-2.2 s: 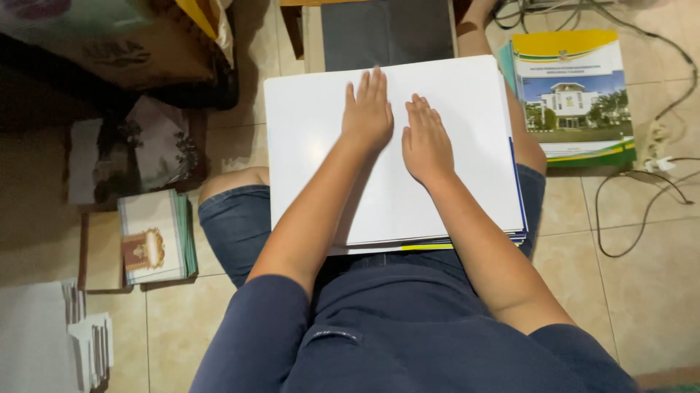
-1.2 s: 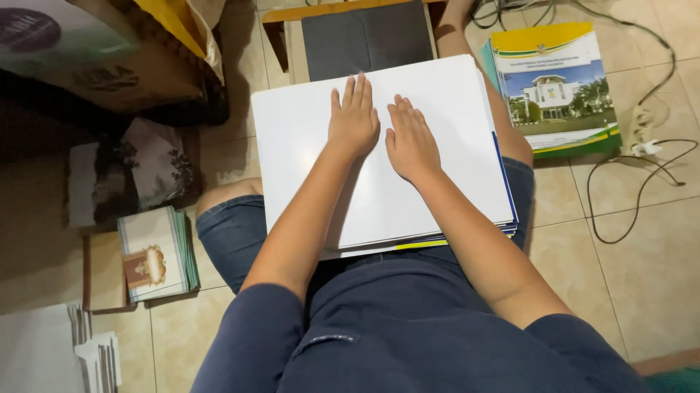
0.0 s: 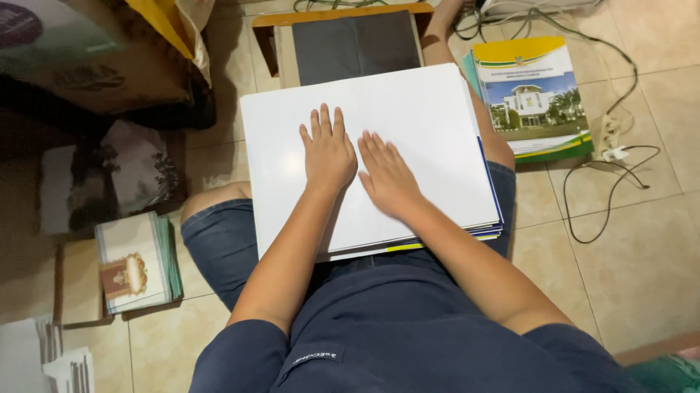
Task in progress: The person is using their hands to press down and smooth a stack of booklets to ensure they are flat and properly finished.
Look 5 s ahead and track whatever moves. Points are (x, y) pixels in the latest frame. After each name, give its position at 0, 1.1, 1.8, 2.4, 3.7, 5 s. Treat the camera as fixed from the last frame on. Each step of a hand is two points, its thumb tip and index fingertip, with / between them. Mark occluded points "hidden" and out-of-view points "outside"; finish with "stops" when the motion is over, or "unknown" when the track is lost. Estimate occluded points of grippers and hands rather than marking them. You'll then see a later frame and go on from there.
left hand: (343, 135)/(338, 112) (342, 135)/(336, 112) (344, 133)/(339, 110) (345, 134)/(338, 111) (366, 95)/(357, 70) (369, 132)/(360, 103)
right hand: (361, 173)/(360, 142) (356, 133)/(355, 106) (368, 192)/(363, 164) (376, 130)/(375, 107) (391, 139)/(392, 114) (504, 169)/(512, 153)

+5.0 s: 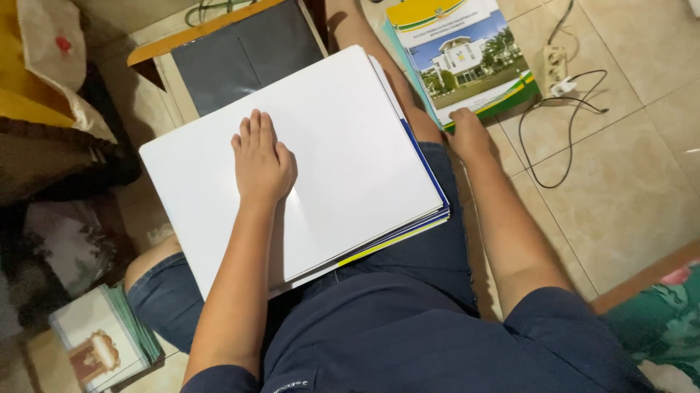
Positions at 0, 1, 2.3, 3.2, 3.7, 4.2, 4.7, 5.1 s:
yellow and green booklet cover with white inside: (462, 57) (354, 130) (337, 161) (278, 185) (277, 185) (273, 190) stops
left hand: (280, 146)/(265, 117) (276, 146)/(264, 116) (291, 145)/(266, 115) (211, 141)/(207, 118) (257, 174)/(234, 155) (274, 154)/(256, 126) (256, 160)/(248, 131) (255, 161)/(249, 129)
right hand: (447, 134)/(450, 116) (415, 161)/(422, 140) (428, 160)/(420, 136) (310, 200)/(300, 167) (295, 209)/(288, 174) (299, 204)/(292, 175) (266, 157)/(256, 130) (285, 202)/(278, 167)

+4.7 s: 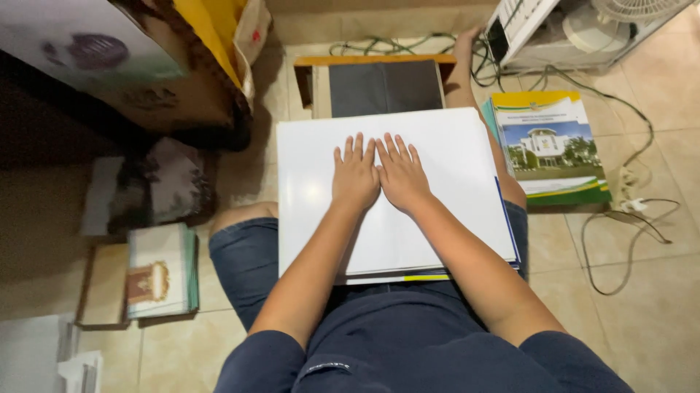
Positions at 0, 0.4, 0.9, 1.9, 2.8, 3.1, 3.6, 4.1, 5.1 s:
right hand: (379, 167)/(378, 143) (385, 207)/(387, 178) (378, 164)/(381, 138) (385, 212)/(387, 182) (384, 213)/(386, 183) (384, 205)/(385, 175) (378, 165)/(384, 141) (381, 181)/(383, 153) (371, 142)/(377, 118)

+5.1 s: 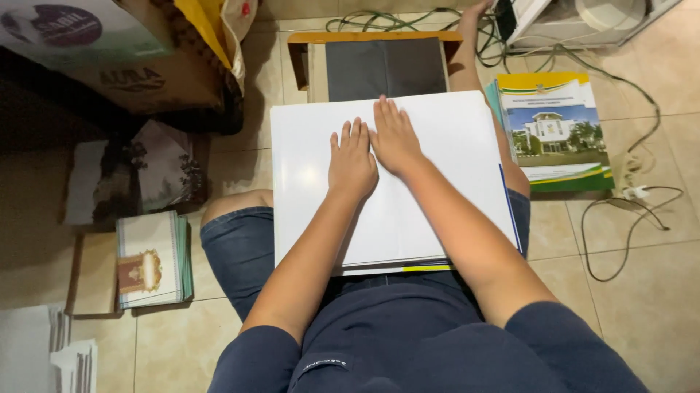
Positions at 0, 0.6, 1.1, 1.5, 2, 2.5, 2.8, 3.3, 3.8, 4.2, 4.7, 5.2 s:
left hand: (365, 152)/(364, 126) (390, 155)/(378, 127) (395, 160)/(386, 133) (383, 159)/(379, 135) (362, 154)/(362, 131) (363, 149)/(362, 123) (359, 147)/(360, 125) (362, 149)/(363, 125) (358, 154)/(361, 130) (361, 152)/(361, 129) (398, 195)/(389, 161) (386, 120)/(381, 99)
right hand: (371, 130)/(378, 105) (413, 156)/(418, 133) (415, 156)/(419, 133) (412, 160)/(415, 137) (411, 159)/(415, 135) (377, 142)/(383, 116) (375, 165)/(380, 135) (371, 135)/(381, 108) (380, 218)/(386, 187) (377, 122)/(386, 98) (409, 138)/(418, 116) (413, 145)/(422, 122)

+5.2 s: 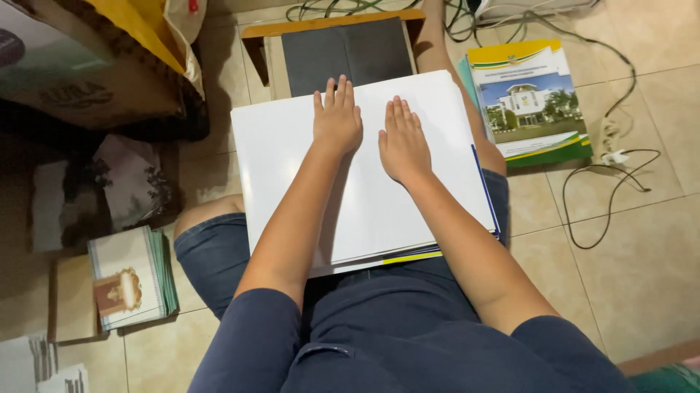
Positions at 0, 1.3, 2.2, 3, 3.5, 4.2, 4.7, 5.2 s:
left hand: (354, 107)/(348, 85) (333, 141)/(333, 119) (336, 144)/(337, 120) (329, 145)/(330, 121) (334, 147)/(332, 122) (368, 154)/(361, 130) (363, 106)/(348, 81) (353, 145)/(344, 117)
right hand: (384, 131)/(391, 106) (370, 146)/(377, 117) (356, 186)/(357, 154) (351, 191)/(352, 157) (368, 127)/(377, 98) (379, 116)/(387, 92) (384, 117)/(391, 88) (368, 150)/(372, 119)

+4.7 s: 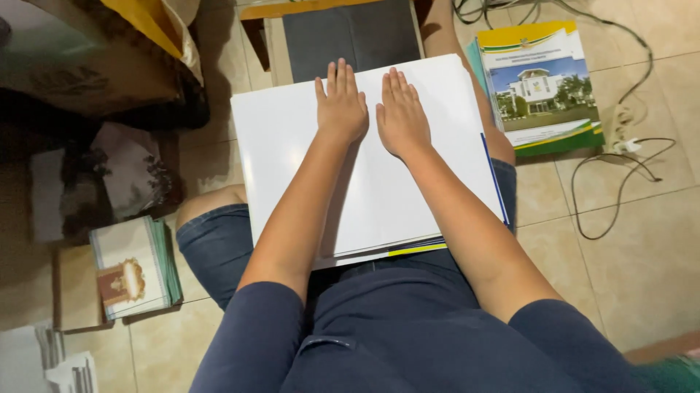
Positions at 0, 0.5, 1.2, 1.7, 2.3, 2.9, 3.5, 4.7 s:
yellow and green booklet cover with white inside: (363, 159) (356, 153) (362, 154) (364, 154) (357, 156) (358, 157) (345, 162) (345, 162)
yellow and green booklet cover with white inside: (539, 88) (539, 88) (535, 94) (540, 91) (533, 94) (532, 92) (410, 134) (414, 149)
left hand: (361, 94)/(346, 68) (350, 134)/(341, 106) (356, 138)/(348, 111) (357, 137)/(347, 111) (354, 138)/(345, 112) (355, 139)/(347, 113) (369, 142)/(360, 115) (371, 161)/(361, 122)
right hand: (382, 106)/(389, 76) (365, 140)/(370, 108) (505, 156)/(517, 141) (507, 160)/(517, 152) (526, 151)/(529, 157) (534, 149)/(532, 151) (380, 223)/(391, 215) (468, 160)/(478, 150)

